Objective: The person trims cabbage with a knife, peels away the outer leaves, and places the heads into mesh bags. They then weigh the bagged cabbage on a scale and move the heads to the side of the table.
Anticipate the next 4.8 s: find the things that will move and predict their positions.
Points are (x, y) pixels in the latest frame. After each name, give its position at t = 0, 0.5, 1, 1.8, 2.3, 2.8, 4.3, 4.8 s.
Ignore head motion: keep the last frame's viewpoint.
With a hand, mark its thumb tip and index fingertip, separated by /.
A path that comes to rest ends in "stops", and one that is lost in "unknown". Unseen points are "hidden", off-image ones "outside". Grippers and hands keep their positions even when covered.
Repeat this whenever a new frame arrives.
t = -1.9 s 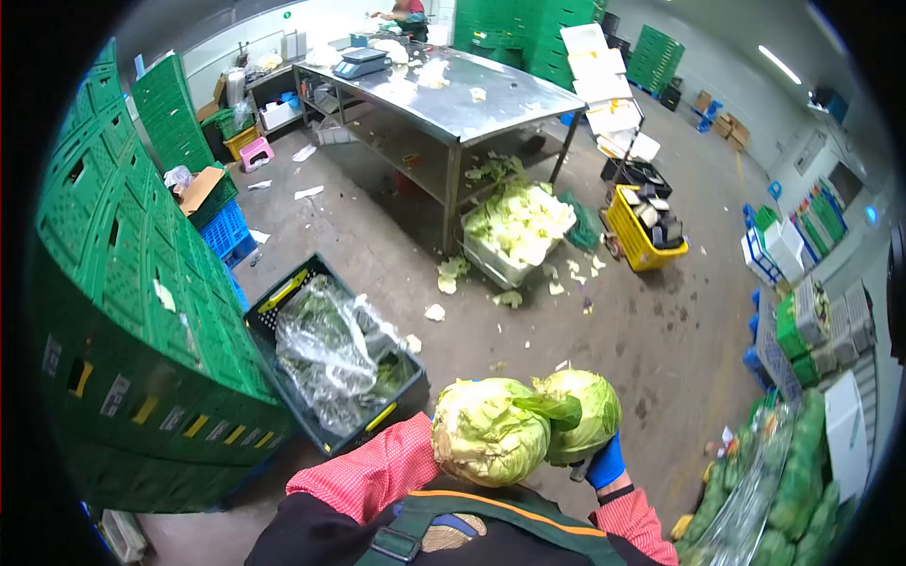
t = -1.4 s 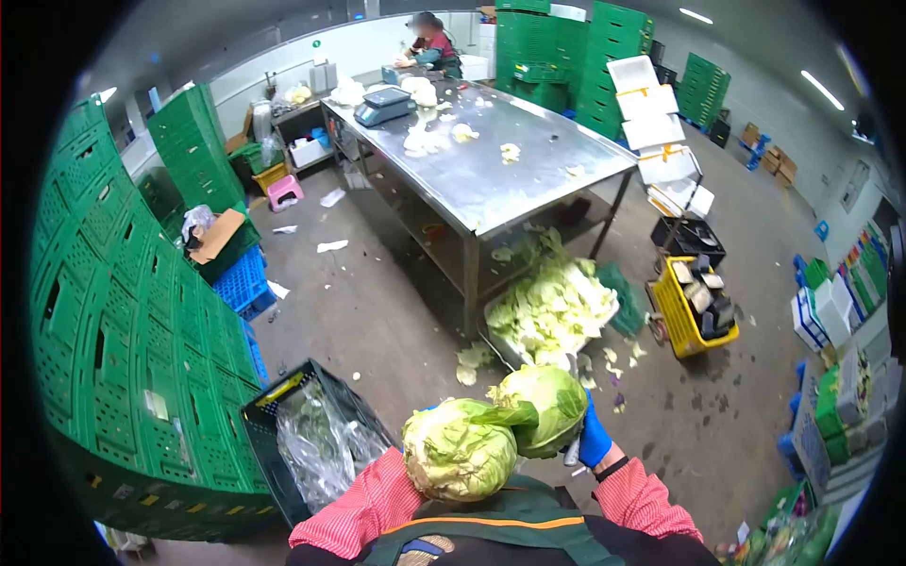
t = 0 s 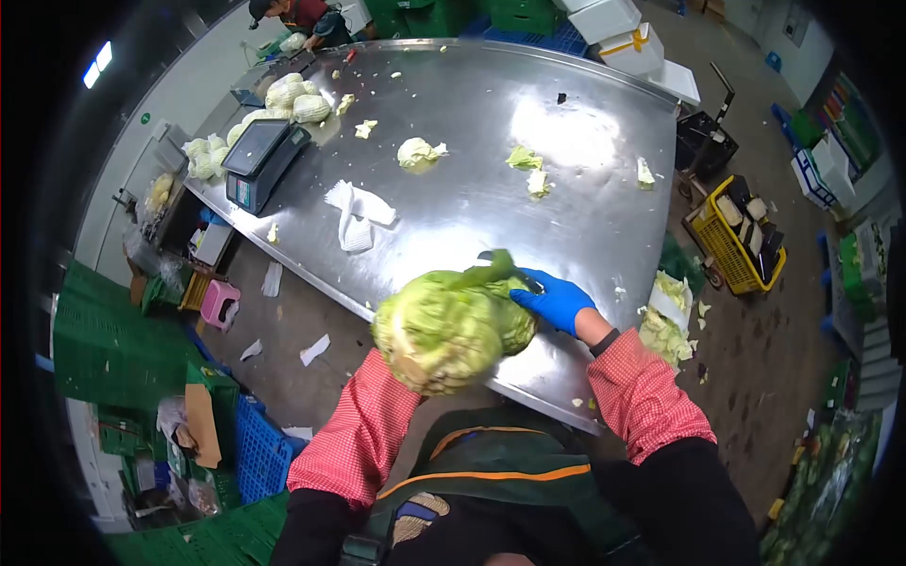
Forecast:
light green cabbage: (507, 311) (489, 286) (512, 263) (530, 261) (491, 277) (534, 289) (539, 276) (555, 285)
cabbage with dark outer leaves: (439, 333) (395, 245) (409, 235) stops
curved knife: (512, 270) (515, 247) (559, 289) (541, 267) (530, 254) hidden hidden (583, 302)
left hand: (459, 341)/(454, 282) (364, 219)/(364, 216) (506, 287)/(505, 223) (526, 282)/(524, 222) (486, 261)/(473, 235) (527, 286)/(530, 244) (531, 291)/(537, 243) (561, 304)/(549, 246)
right hand: (516, 295)/(527, 276) (509, 263)/(525, 262) (548, 314)/(550, 301) (557, 303)/(558, 304) (524, 278)/(523, 279) (561, 286)/(575, 278) (566, 296)/(584, 294) (598, 332)/(599, 333)

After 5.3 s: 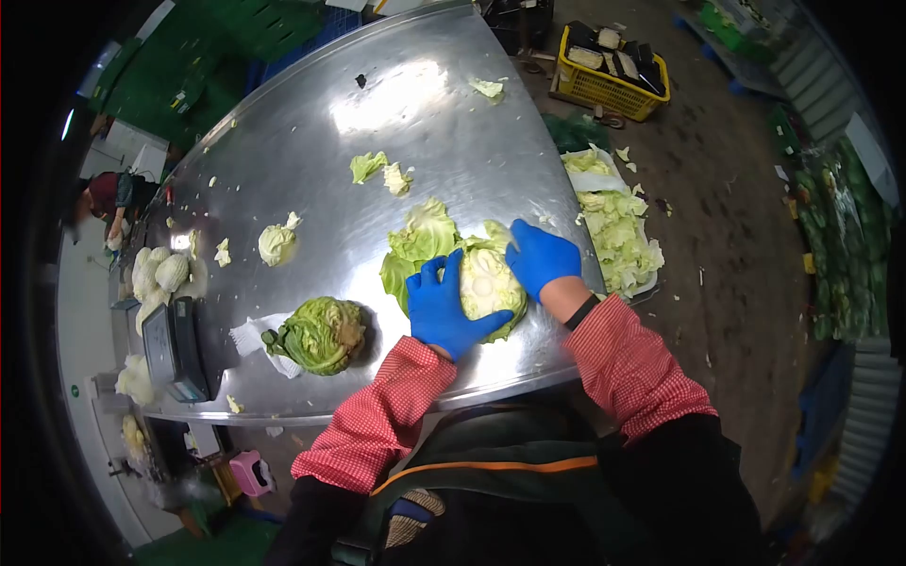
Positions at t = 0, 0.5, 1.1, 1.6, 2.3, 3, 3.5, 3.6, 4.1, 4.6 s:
light green cabbage: (486, 287) (472, 283) (465, 290) (484, 266) (501, 294) (479, 302) (491, 316) (483, 320) (487, 299) (511, 274)
curved knife: (507, 238) (492, 236) (501, 252) (509, 266) (507, 278) (505, 289) (509, 278) (509, 276) (513, 265) hidden
left hand: (505, 313)/(457, 253) (479, 314)/(433, 254) (477, 334)/(428, 284) (498, 300)/(452, 241) (496, 341)/(493, 287) (493, 323)/(438, 269) (501, 349)/(462, 273) (491, 354)/(450, 277) (499, 327)/(441, 272) (519, 277)/(468, 229)
right hand: (502, 255)/(517, 225) (489, 273)/(518, 251) (521, 270)/(548, 250) (542, 292)/(544, 288) (536, 265)/(543, 253) (540, 303)/(546, 300) (487, 303)/(492, 264) (512, 279)/(518, 252) (520, 288)/(528, 269) (557, 272)/(559, 269)

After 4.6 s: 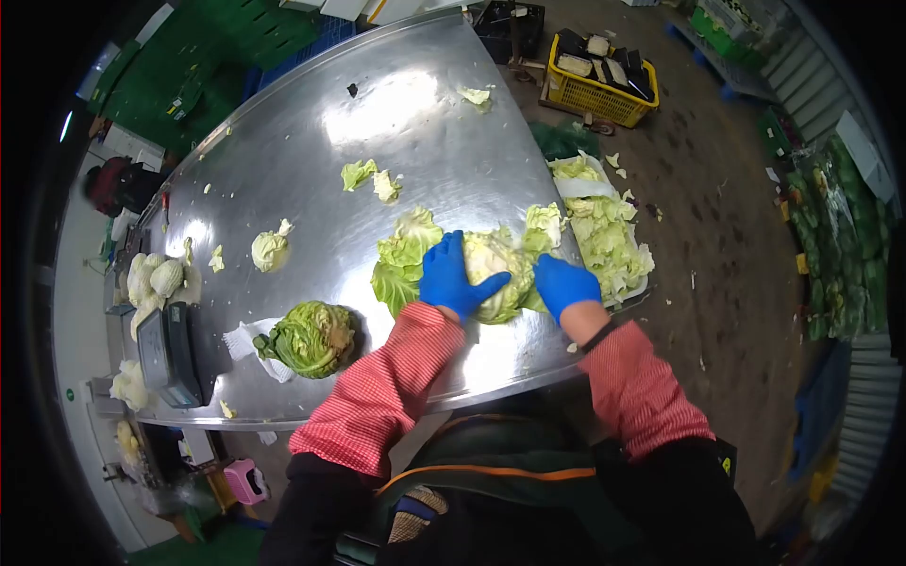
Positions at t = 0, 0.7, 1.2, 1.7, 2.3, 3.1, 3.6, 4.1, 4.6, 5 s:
light green cabbage: (495, 276) (493, 290) (444, 292) (485, 257) (481, 254) (459, 282) (484, 269) (495, 263) (490, 265) (491, 274)
curved knife: hidden hidden (467, 253) (497, 254) (499, 242) (504, 263) (508, 277) (515, 256) (514, 262) (523, 242)
left hand: (503, 279)/(454, 233) (497, 317)/(468, 252) (449, 326)/(399, 257) (501, 267)/(448, 207) (494, 255)/(438, 209) (472, 307)/(418, 251) (490, 294)/(447, 235) (506, 277)/(451, 230) (500, 279)/(451, 236) (496, 295)/(453, 239)
right hand: (541, 274)/(544, 271) (516, 254)/(520, 240) (468, 287)/(477, 255) (530, 275)/(532, 270) (529, 259)/(529, 259) (489, 254)/(520, 222) (525, 303)/(529, 293) (546, 275)/(545, 273) (538, 276)/(544, 278) (519, 261)/(539, 250)

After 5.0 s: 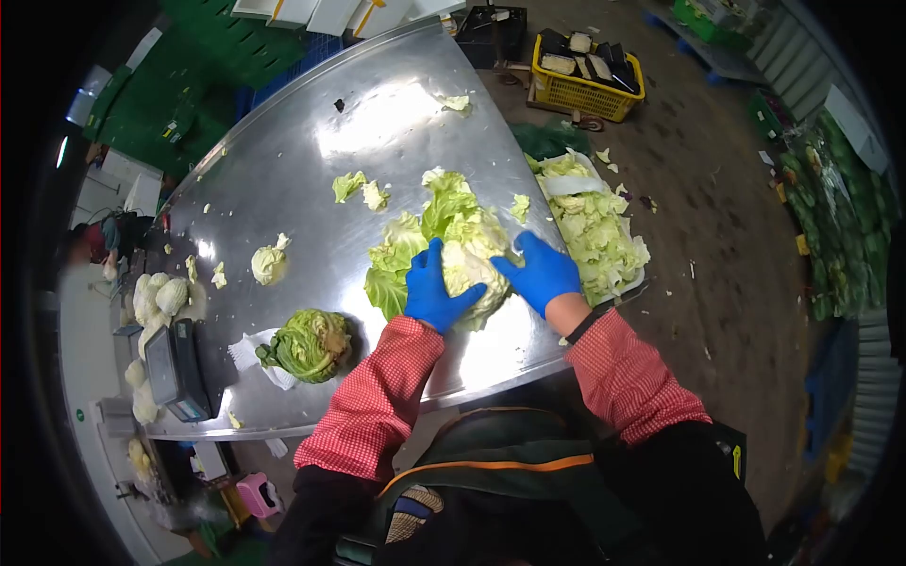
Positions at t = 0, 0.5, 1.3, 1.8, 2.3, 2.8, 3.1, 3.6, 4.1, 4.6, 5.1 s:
light green cabbage: (474, 272) (462, 298) (452, 289) (441, 288) (433, 288) (428, 292) (427, 288) (388, 267) (436, 277) (463, 264) (463, 265)
curved knife: (503, 239) (515, 219) (515, 271) (513, 273) (476, 243) (483, 241) (464, 244) (465, 243) (467, 242) (476, 254) (474, 234)
left hand: (481, 292)/(436, 241) (466, 328)/(427, 276) (461, 310)/(413, 264) (445, 312)/(407, 269) (445, 312)/(411, 258) (439, 321)/(409, 264) (440, 315)/(406, 257) (328, 279)/(374, 258) (440, 303)/(401, 264) (480, 271)/(432, 229) (477, 283)/(435, 230)
right hand: (499, 257)/(520, 246) (503, 257)/(527, 235) (498, 291)/(506, 285) (509, 304)/(514, 288) (488, 279)/(503, 254) (496, 275)/(496, 259) (464, 280)/(476, 240) (450, 267)/(467, 209) (465, 264)/(476, 257) (509, 277)/(511, 274) (482, 244)/(504, 218)

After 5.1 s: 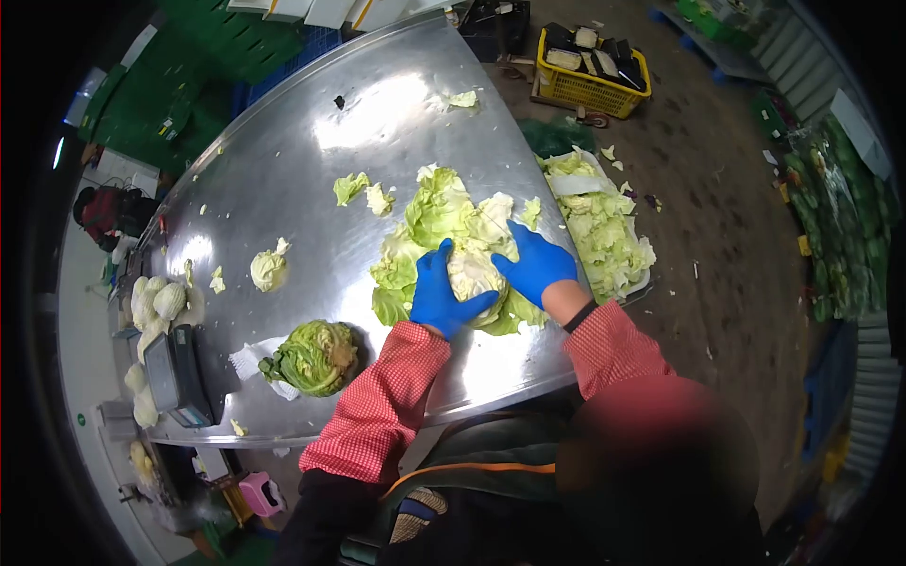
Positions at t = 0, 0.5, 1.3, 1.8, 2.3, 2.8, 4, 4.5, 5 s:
light green cabbage: (476, 279) (476, 289) (449, 300) (442, 314) (427, 298) (423, 315) (406, 356) (324, 384) (324, 384)
cabbage with dark outer leaves: (316, 358) (316, 358) (316, 358) (316, 358) (316, 358) (316, 358) (316, 358) (307, 356) (339, 303)
curved knife: (486, 244) (483, 224) (472, 251) (437, 244) (541, 232) (441, 266) (443, 314) (398, 303) (428, 255)
left hand: (490, 297)/(446, 242) (490, 322)/(449, 262) (470, 319)/(409, 272) (424, 311)/(407, 274) (382, 297)/(418, 279) (372, 304)/(411, 285) (384, 341)/(393, 321) (321, 390)/(284, 330) (316, 308)/(305, 279)
right hand: (496, 257)/(517, 228) (498, 257)/(506, 244) (472, 293)/(490, 244) (453, 305)/(455, 260) (521, 290)/(518, 270) (449, 319)/(453, 266) (447, 345)/(453, 320) (404, 322)/(408, 294) (435, 292)/(431, 275)

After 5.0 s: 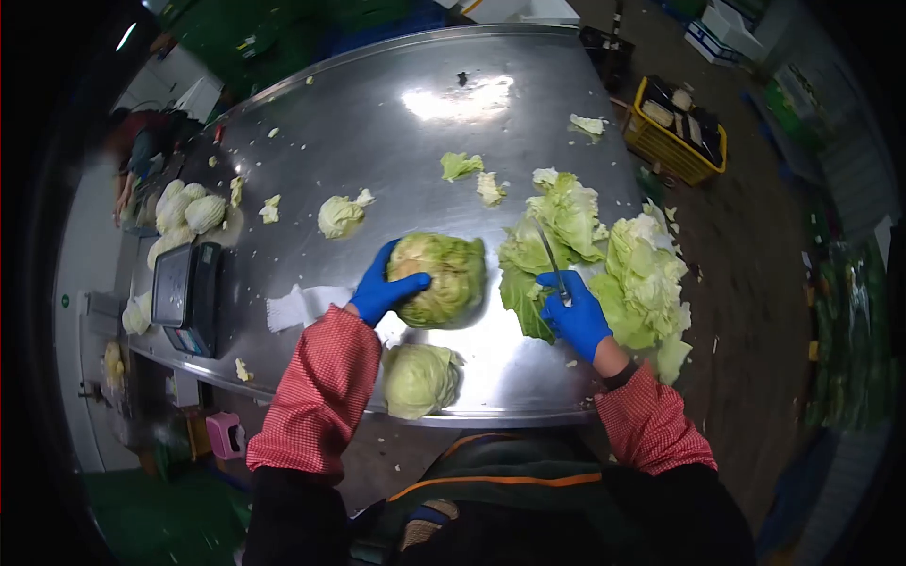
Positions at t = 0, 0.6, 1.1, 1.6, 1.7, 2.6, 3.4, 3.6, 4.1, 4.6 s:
cabbage with dark outer leaves: (436, 279) (565, 279) (584, 272) (550, 296) (541, 302) (542, 303) (539, 326) (528, 309) (559, 308) (566, 316)
curved knife: (552, 263) (605, 278) (605, 264) (591, 278) hidden hidden (591, 271) (592, 282) (593, 314) (628, 277)
left hand: (426, 277)/(409, 243) (586, 303)/(547, 228) (606, 283)/(577, 216) (556, 285)/(512, 250) (545, 295)/(516, 262) (540, 295)/(515, 261) (539, 312)/(534, 276) (503, 293)/(507, 287) (557, 302)/(531, 268) (567, 316)/(540, 274)
right hand: (549, 300)/(546, 283) (616, 306)/(617, 293) (624, 291)/(621, 289) (601, 298)/(603, 300) (600, 291)/(599, 295) (578, 281)/(597, 260) (586, 315)/(600, 285) (601, 309)/(626, 283) (624, 345)/(627, 343) (624, 310)/(633, 302)

